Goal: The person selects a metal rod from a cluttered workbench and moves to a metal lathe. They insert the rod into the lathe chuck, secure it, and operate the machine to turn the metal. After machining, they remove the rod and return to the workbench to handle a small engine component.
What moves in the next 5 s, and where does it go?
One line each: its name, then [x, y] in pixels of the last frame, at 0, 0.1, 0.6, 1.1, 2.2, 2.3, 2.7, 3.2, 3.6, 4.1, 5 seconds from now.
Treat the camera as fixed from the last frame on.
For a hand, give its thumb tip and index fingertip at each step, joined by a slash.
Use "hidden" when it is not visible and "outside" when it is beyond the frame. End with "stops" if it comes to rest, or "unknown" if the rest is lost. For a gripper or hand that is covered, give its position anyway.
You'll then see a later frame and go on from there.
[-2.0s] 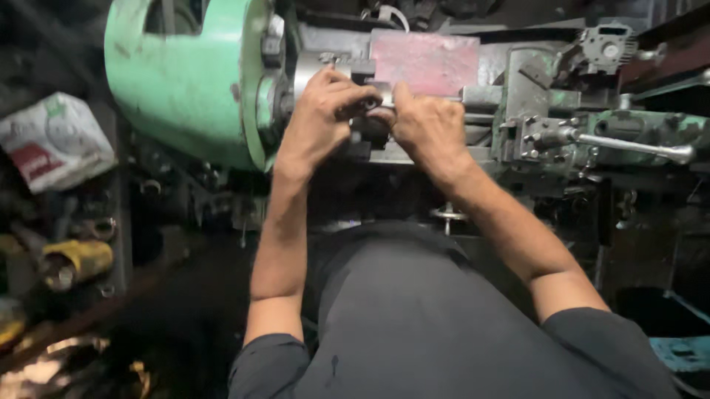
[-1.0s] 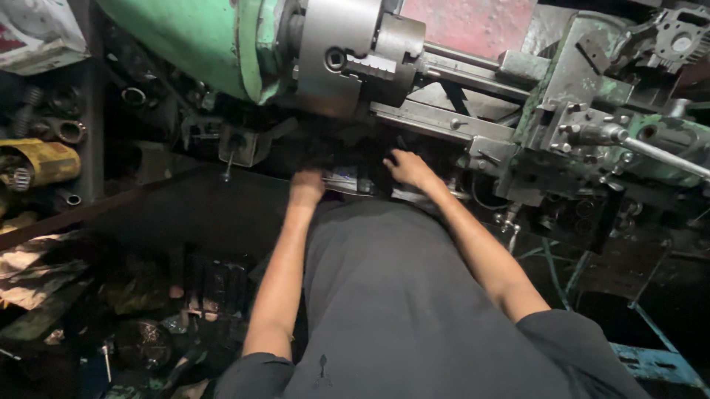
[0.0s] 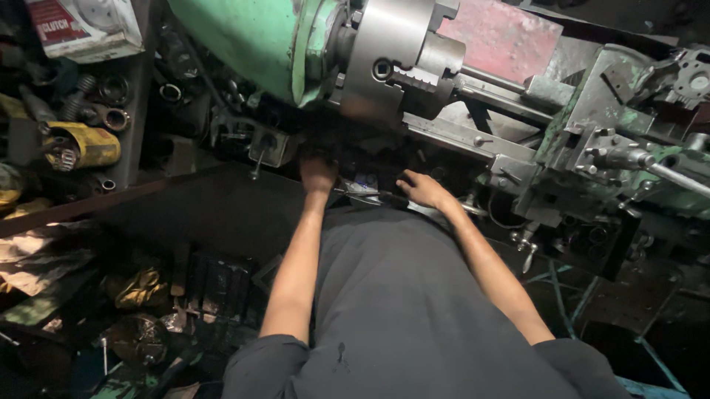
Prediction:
short steel rod: hidden hidden hidden hidden hidden hidden [383, 173] [388, 192] stops
left hand: [337, 158]/[327, 149] [336, 158]/[321, 151] [316, 176]/[315, 168] [323, 176]/[328, 166] [347, 160]/[346, 160] [348, 160]/[345, 157] [371, 188]/[379, 177] [334, 174]/[330, 165] [366, 168]/[361, 162] [376, 152]/[374, 147] [380, 157]/[373, 150]
right hand: [398, 182]/[403, 177] [398, 182]/[402, 176] [397, 182]/[404, 171] [394, 187]/[398, 179] [407, 184]/[412, 180] [405, 184]/[410, 179] [398, 181]/[403, 154] [417, 168]/[418, 158] [407, 193]/[412, 178] [413, 195]/[419, 185] [418, 190]/[418, 184]

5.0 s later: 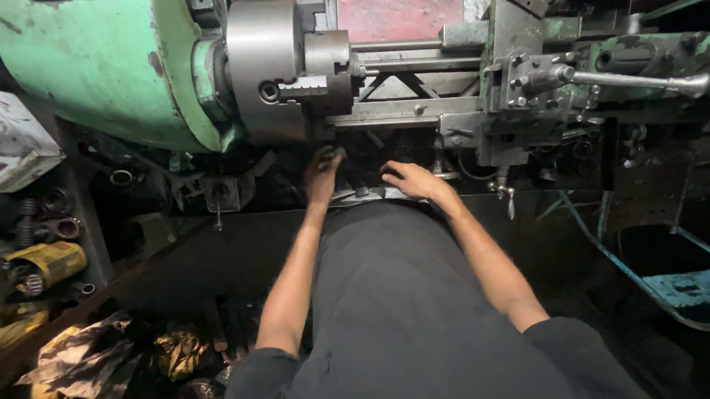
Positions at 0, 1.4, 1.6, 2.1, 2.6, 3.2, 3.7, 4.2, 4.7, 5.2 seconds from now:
small folded emery scrap: hidden hidden hidden [375, 155] [422, 171] hidden hidden hidden hidden hidden
left hand: [339, 158]/[331, 154] [314, 191]/[295, 175] [323, 196]/[310, 180] [283, 193]/[274, 182] [244, 197]/[185, 182] [244, 192]/[198, 186] [274, 205]/[266, 203] [212, 201]/[193, 198] [185, 186]/[180, 180] [195, 204]/[197, 200]
right hand: [384, 177]/[383, 171] [389, 161]/[396, 162] [392, 140]/[395, 135] [396, 175]/[389, 158] [422, 179]/[440, 171] [384, 175]/[381, 161] [374, 195]/[374, 179] [343, 206]/[340, 192] [322, 213]/[321, 199] [318, 203]/[323, 183]

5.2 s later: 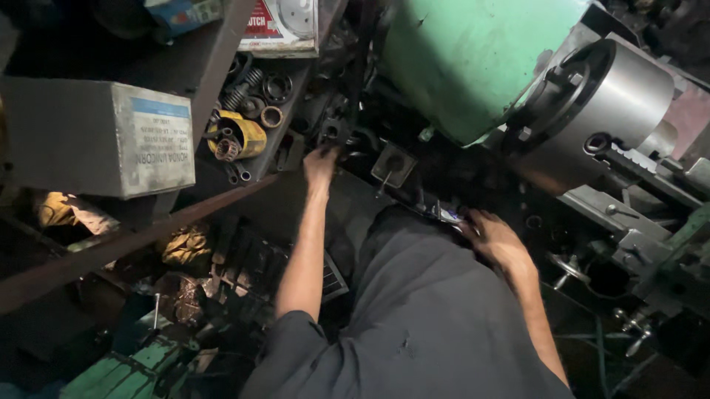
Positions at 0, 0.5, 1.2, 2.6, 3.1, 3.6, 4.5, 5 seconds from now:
dark emery cloth strip: hidden hidden [353, 177] [641, 227] [624, 210] [634, 181] stops
left hand: [335, 148]/[333, 145] [339, 119]/[333, 109] [345, 172]/[339, 172] [411, 162]/[390, 138] [420, 162]/[393, 138] [416, 163]/[390, 137] [419, 164]/[395, 139] [416, 162]/[389, 142]
right hand: [462, 226]/[470, 210] [451, 226]/[458, 216] [457, 233]/[452, 215] [690, 236]/[670, 223] [630, 210]/[643, 194] [640, 179]/[651, 167] stops

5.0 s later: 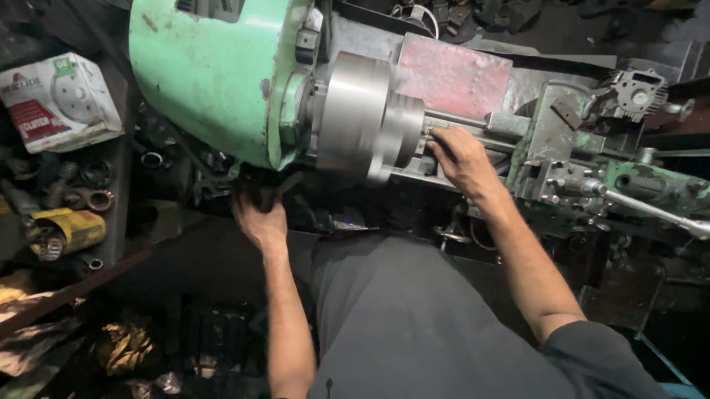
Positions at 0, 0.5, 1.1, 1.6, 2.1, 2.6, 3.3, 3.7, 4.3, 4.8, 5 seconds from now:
dark emery cloth strip: [430, 149] [432, 150] [432, 149] [427, 149] [430, 148] [428, 151] [432, 148] [429, 151] [448, 167] [427, 153] [429, 152]
left hand: [276, 192]/[242, 183] [276, 190]/[245, 181] [276, 192]/[241, 179] [284, 191]/[241, 176] [285, 184]/[237, 169] [278, 184]/[236, 173] [280, 178]/[226, 174] [287, 185]/[232, 177] [277, 184]/[229, 176] stops
right hand: [429, 146]/[433, 132] [431, 147]/[435, 133] [432, 146]/[436, 133] [429, 144]/[434, 130] [430, 146]/[432, 133] [430, 146]/[433, 131] [430, 144]/[434, 131] [429, 145]/[433, 131] [446, 163]/[446, 149] [429, 146]/[434, 131] [431, 146]/[433, 133]

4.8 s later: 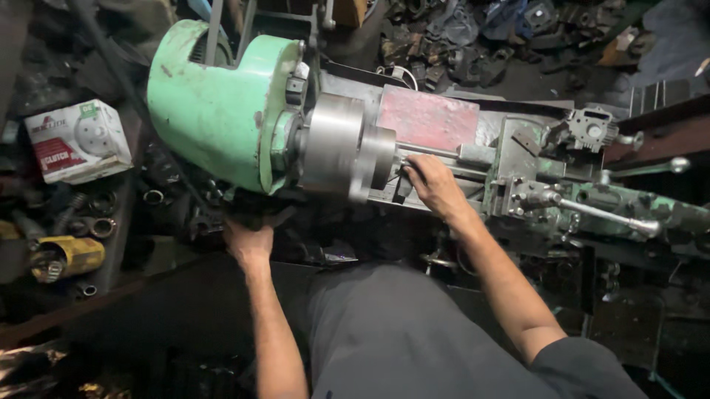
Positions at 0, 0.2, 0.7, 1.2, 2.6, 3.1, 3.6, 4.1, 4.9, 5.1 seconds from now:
dark emery cloth strip: [404, 177] [406, 176] [410, 177] [406, 175] [406, 173] [415, 179] [379, 244] hidden hidden hidden
left hand: [269, 214]/[222, 208] [271, 215]/[222, 205] [271, 214]/[224, 210] [274, 213]/[226, 208] [273, 213]/[225, 207] [272, 213]/[225, 205] [271, 214]/[226, 209] [231, 257]/[222, 254] [298, 245]/[278, 234] [299, 255]/[286, 240]
right hand: [405, 171]/[408, 158] [407, 170]/[408, 159] [412, 174]/[414, 166] [409, 171]/[412, 158] [407, 171]/[409, 159] [411, 174]/[412, 164] [379, 232]/[386, 224] [330, 243]/[335, 232] [361, 257]/[360, 257] [368, 255]/[367, 252]

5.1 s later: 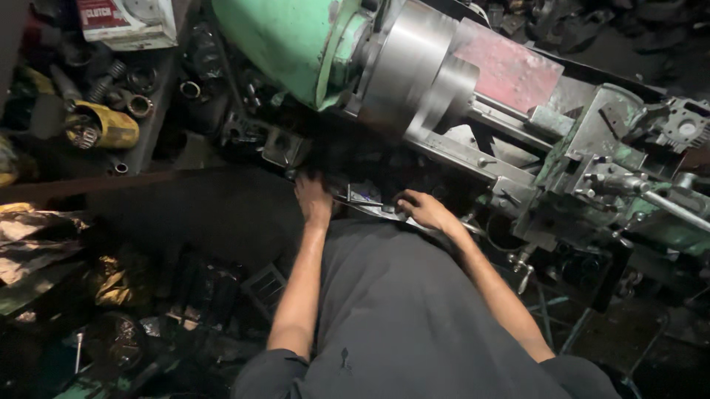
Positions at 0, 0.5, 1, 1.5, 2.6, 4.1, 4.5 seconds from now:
long gray emery cloth strip: hidden [331, 176] [397, 189] [414, 213] [466, 144] [465, 137] [466, 138]
left hand: [325, 186]/[315, 168] [339, 170]/[330, 165] [394, 191]/[387, 169] [404, 195]/[394, 182] [298, 128]/[280, 121] stops
right hand: [399, 202]/[397, 199] [395, 201]/[393, 197] [410, 179]/[403, 172] [422, 199]/[418, 194] [472, 118]/[477, 106] stops

